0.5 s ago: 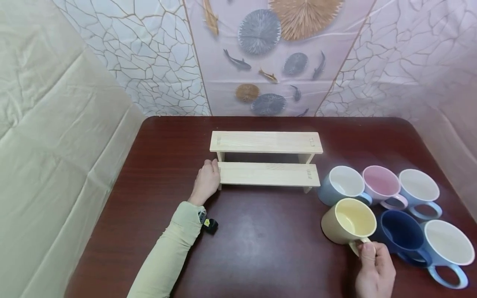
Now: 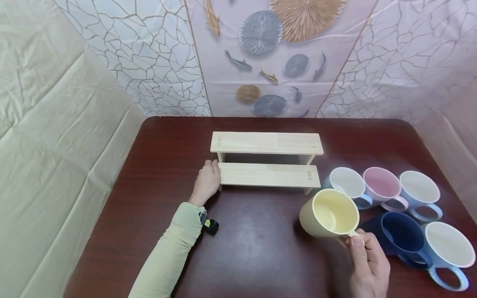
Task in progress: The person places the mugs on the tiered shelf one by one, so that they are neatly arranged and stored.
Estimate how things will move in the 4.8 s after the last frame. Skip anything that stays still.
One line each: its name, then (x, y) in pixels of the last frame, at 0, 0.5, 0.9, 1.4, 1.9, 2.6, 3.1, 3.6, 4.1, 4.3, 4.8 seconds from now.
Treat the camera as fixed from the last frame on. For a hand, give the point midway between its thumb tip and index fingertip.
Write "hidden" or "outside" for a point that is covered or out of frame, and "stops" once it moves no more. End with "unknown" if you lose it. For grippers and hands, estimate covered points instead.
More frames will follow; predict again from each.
yellow mug: (330, 214) (299, 179) (279, 147) (254, 131) (241, 127) (235, 127) stops
right hand: (352, 237) (322, 198) (298, 166) (271, 143) (257, 136) (250, 137) (251, 137) (333, 173) (437, 232) (442, 245) (437, 259)

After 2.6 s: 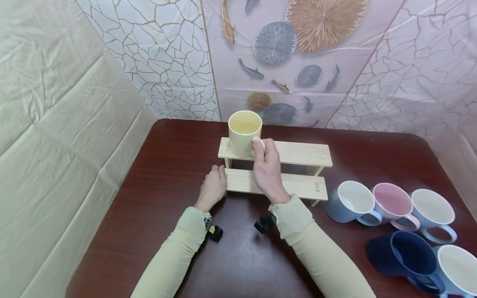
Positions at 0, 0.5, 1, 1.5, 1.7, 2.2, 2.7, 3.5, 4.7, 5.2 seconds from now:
navy blue mug: (402, 254) (402, 254) (402, 254) (402, 254) (402, 254) (407, 253) (405, 252) (400, 251) (396, 247) (401, 235)
right hand: (259, 144) (260, 145) (342, 185) (451, 254) (456, 268) (450, 283) (439, 278) (415, 275) (415, 276) (422, 265)

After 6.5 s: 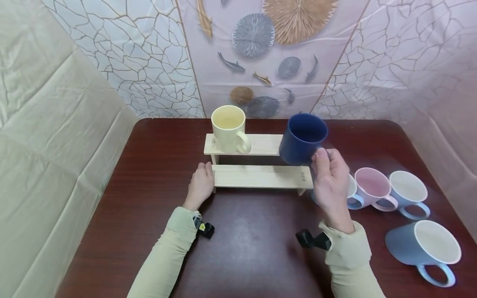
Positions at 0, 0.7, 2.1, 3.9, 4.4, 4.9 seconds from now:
navy blue mug: (303, 139) (277, 131) (268, 129) stops
right hand: (320, 154) (294, 143) (290, 139) (473, 265) unknown

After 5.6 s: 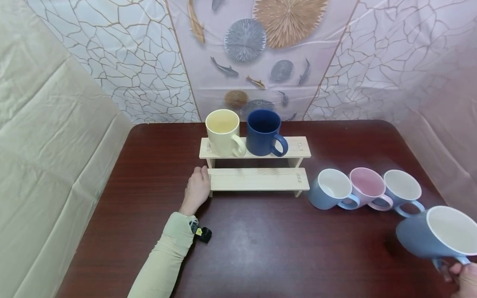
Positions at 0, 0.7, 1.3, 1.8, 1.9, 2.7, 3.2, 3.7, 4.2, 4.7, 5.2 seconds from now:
large light blue mug: (439, 233) (379, 159) (314, 130) (302, 131) stops
right hand: (460, 263) (398, 184) (331, 145) (317, 144) (316, 144) (358, 178) (360, 206) (357, 201) (356, 203) (359, 206) (363, 203)

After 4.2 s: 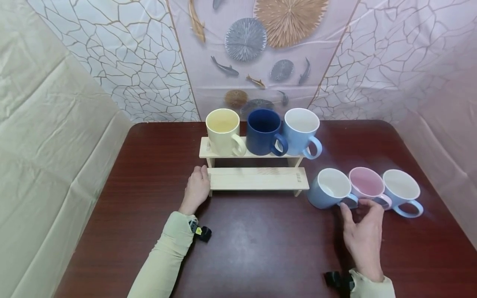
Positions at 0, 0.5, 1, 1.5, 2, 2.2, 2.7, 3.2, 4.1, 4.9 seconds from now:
small light blue mug: (330, 188) (330, 188) (330, 188) (329, 193) (332, 193) (332, 189) (273, 182) (235, 176) (226, 172) (226, 171)
right hand: (355, 202) (358, 205) (362, 202) (344, 209) (349, 210) (349, 211) (293, 201) (253, 189) (244, 184) (242, 182)

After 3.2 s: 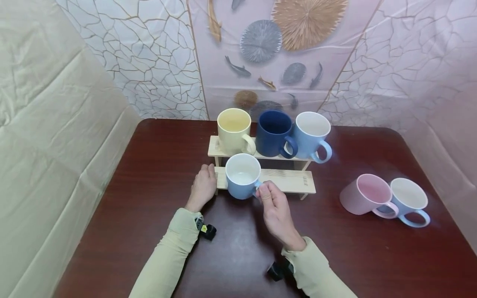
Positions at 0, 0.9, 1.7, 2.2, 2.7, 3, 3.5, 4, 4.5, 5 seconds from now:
small light blue mug: (243, 175) (234, 171) stops
pink mug: (367, 194) (367, 194) (367, 194) (367, 194) (367, 194) (368, 193) (364, 192) (363, 194) (363, 192) (330, 186)
right hand: (263, 190) (252, 184) (251, 182) (328, 178) (401, 203) (396, 205) (381, 210) (374, 210) (376, 212) (346, 209)

